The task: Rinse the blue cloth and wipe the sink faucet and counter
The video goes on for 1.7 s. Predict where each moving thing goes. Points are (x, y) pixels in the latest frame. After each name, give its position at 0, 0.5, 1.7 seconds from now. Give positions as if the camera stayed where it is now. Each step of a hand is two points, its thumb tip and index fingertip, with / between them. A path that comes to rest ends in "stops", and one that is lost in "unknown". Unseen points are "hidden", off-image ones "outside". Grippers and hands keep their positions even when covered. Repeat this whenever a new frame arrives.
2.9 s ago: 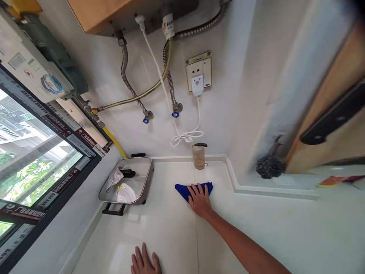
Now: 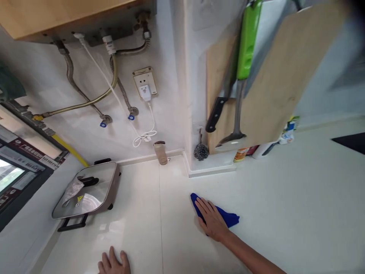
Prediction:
blue cloth: (214, 212) (282, 233) (151, 207)
left hand: (121, 250)/(110, 248) (121, 252)/(112, 249) (124, 262)/(115, 253)
right hand: (201, 217)/(196, 202) (257, 225)/(257, 208) (140, 216)/(136, 204)

